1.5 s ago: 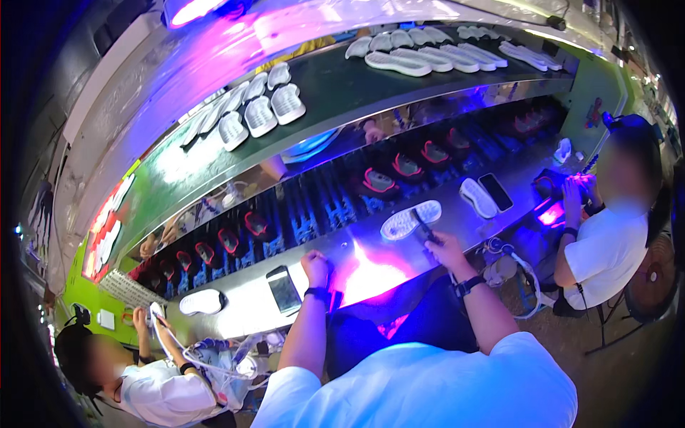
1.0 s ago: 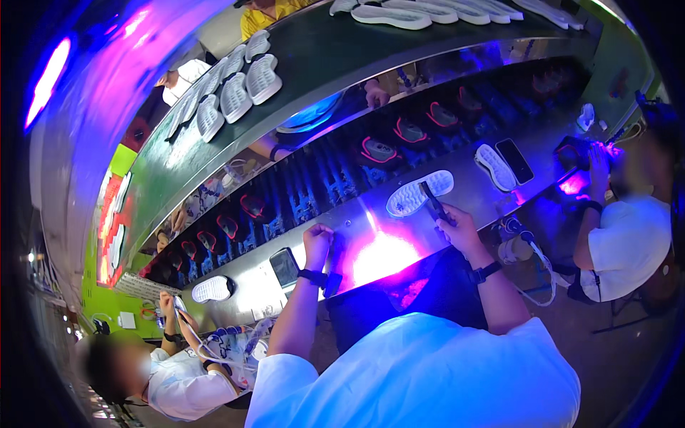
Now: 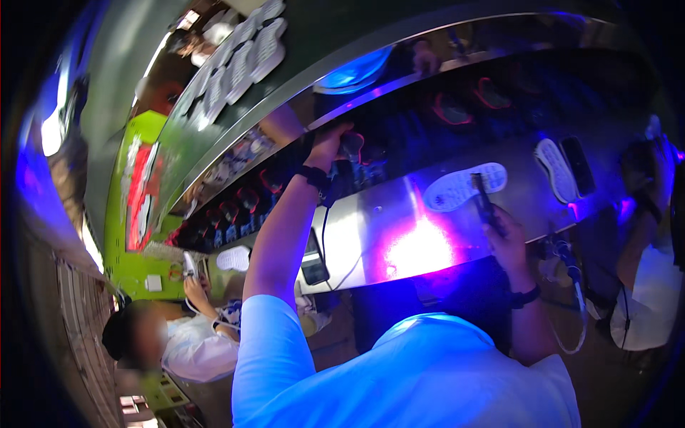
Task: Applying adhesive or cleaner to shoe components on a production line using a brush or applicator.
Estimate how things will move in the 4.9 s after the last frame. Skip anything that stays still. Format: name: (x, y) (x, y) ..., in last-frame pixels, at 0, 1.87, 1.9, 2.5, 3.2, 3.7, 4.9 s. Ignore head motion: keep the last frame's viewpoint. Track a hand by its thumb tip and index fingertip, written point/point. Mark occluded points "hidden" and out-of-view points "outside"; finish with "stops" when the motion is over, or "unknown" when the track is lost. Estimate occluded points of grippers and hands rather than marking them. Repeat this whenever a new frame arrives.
black brush applicator with hose: (486, 205) (479, 190) (480, 189) (510, 229) (438, 240) (443, 251) (467, 280)
black shoe upper with red trim: (349, 147) (323, 163) stops
black shoe upper with red trim: (452, 109) (403, 261) (405, 264) (398, 256) (383, 290) (386, 286) (390, 285)
left hand: (348, 122)/(351, 128) (376, 280)/(387, 255) (381, 280)/(395, 254) (421, 264)/(428, 219) (407, 312)/(403, 291) (405, 314)/(406, 294) (433, 287)/(414, 257)
right hand: (485, 228)/(487, 206) (480, 212)/(479, 197) (480, 211)/(479, 197) (508, 251)/(511, 230) (445, 252)/(445, 238) (449, 263)/(450, 248) (468, 295)/(463, 283)

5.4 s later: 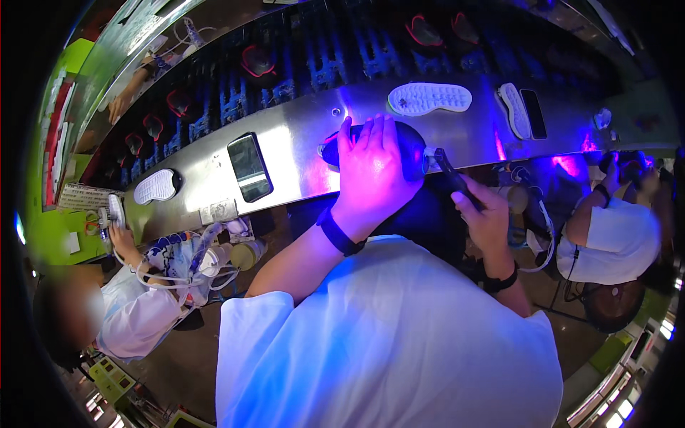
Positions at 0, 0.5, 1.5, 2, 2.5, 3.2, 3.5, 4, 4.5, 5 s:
black brush applicator with hose: (452, 175) (442, 131) (441, 140) (437, 172) (447, 189) (476, 188) (477, 181) (453, 151) (442, 151) (465, 138)
black shoe upper with red trim: (375, 150) (363, 121) (391, 171) (397, 189) (382, 177) (405, 168) (400, 171) (382, 171) (381, 170) (391, 120)
left hand: (412, 161)/(390, 116) (392, 145)/(363, 80) (399, 211)/(397, 153) (401, 193)/(399, 171) (387, 171)/(379, 146) (406, 155)/(402, 153) (389, 145)/(397, 152) (350, 157)/(389, 171) (352, 163)/(413, 209) (406, 146)/(385, 93)
right hand: (452, 197)/(456, 176) (440, 145)/(439, 123) (454, 160)/(447, 140) (444, 190)/(440, 171) (461, 205)/(454, 188) (486, 202)/(480, 186) (487, 198)/(482, 180) (475, 170)/(466, 142) (448, 166)/(445, 143) (469, 156)/(468, 140)

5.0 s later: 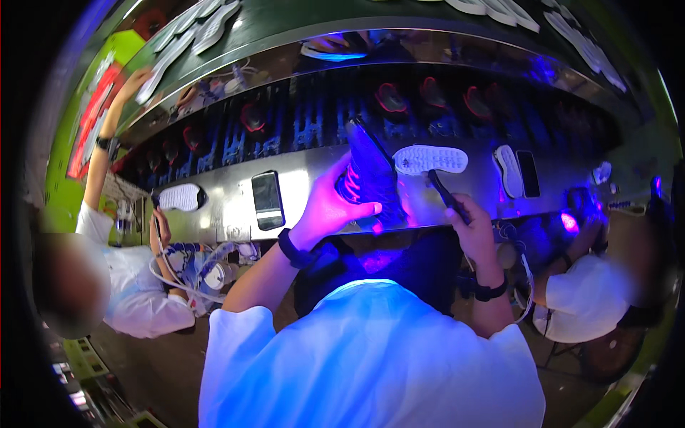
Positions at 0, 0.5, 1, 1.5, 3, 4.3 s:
black brush applicator with hose: (446, 196) (437, 214) (427, 225) (471, 206) (468, 192) (463, 187)
black shoe upper with red trim: (371, 180) (368, 202) (363, 207) (381, 154) (290, 106) (290, 106)
black shoe upper with red trim: (392, 98) (392, 98) (392, 98) (392, 98) (342, 103) (334, 99)
black shoe upper with red trim: (432, 93) (432, 93) (432, 93) (432, 93) (432, 93) (395, 146)
left hand: (379, 205)/(368, 156) (345, 206)/(364, 197) (347, 214)/(366, 211) (359, 158)/(377, 132) (347, 82)/(336, 72) (391, 154)/(377, 131)
right hand: (447, 213)/(449, 197) (448, 234)/(448, 208) (439, 243)/(437, 218) (465, 225)/(467, 210) (464, 211)/(465, 194) (463, 202)/(465, 182)

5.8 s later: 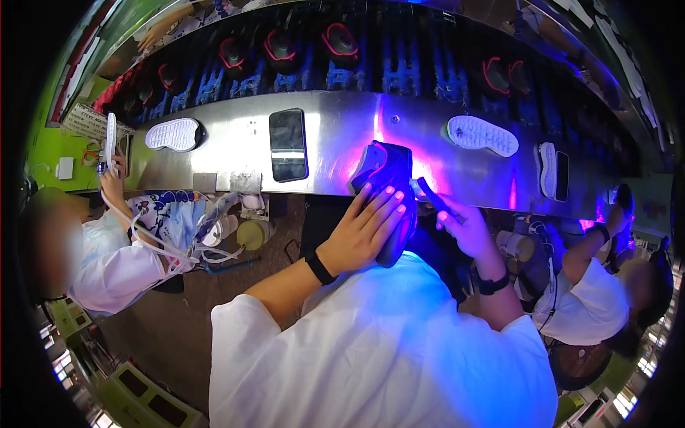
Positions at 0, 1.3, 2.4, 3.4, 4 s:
black brush applicator with hose: (436, 199) (497, 217) (495, 160) (490, 214) (502, 225)
black shoe upper with red trim: (385, 200) (436, 169) (441, 176) (445, 190) (447, 177)
left hand: (386, 235)/(400, 205) (465, 197)/(460, 145) (433, 224)/(440, 147) (452, 195)/(449, 166) (456, 181)/(448, 156)
right hand: (439, 215)/(435, 194) (489, 235)/(499, 212) (495, 182)/(492, 155) (485, 228)/(481, 206) (497, 242)/(491, 219)

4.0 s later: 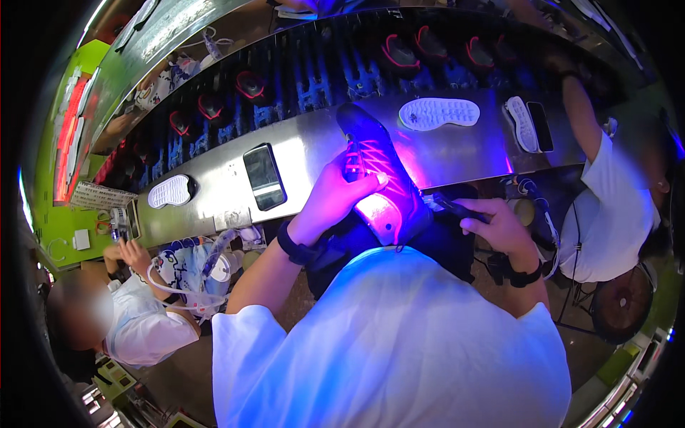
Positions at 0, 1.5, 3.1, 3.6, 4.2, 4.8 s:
black brush applicator with hose: (457, 209) (453, 173) (484, 124) (495, 122) stops
black shoe upper with red trim: (382, 177) (405, 191) (356, 164) (381, 165) (383, 167) (388, 184)
left hand: (383, 181)/(376, 155) (371, 156)/(402, 158) (417, 178)/(379, 123) (449, 171)/(432, 135) (391, 148)/(446, 131) (426, 174)/(447, 159)
right hand: (462, 226)/(452, 203) (447, 179)/(445, 158) (484, 144)/(490, 125) (489, 197)/(497, 204) (472, 191)/(479, 193) (536, 174)/(515, 152)

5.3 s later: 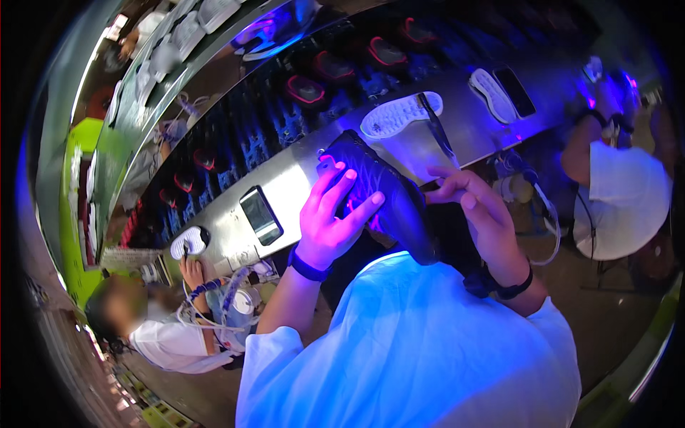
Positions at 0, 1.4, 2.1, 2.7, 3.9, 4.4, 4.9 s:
black brush applicator with hose: (436, 125) (445, 114) (445, 124) (471, 122) (419, 206) (421, 200) (438, 205)
black shoe upper with red trim: (380, 196) (222, 141) stops
black shoe upper with red trim: (306, 90) (306, 100) (280, 108) (258, 116) stops
black shoe upper with red trim: (334, 66) (334, 66) (354, 127) (374, 191) (351, 217) (350, 217) (360, 209)
left hand: (365, 203)/(378, 191) (293, 77)/(285, 76) (335, 50)/(334, 52) (379, 195)/(394, 171) (378, 242)/(372, 219) (380, 239)/(371, 212) (398, 222)/(375, 186)
right hand: (466, 196)/(440, 193) (447, 135)/(448, 123) (452, 143)/(453, 130) (471, 148)/(469, 132) (419, 218)/(413, 202) (421, 212)/(414, 196) (439, 221)/(430, 201)

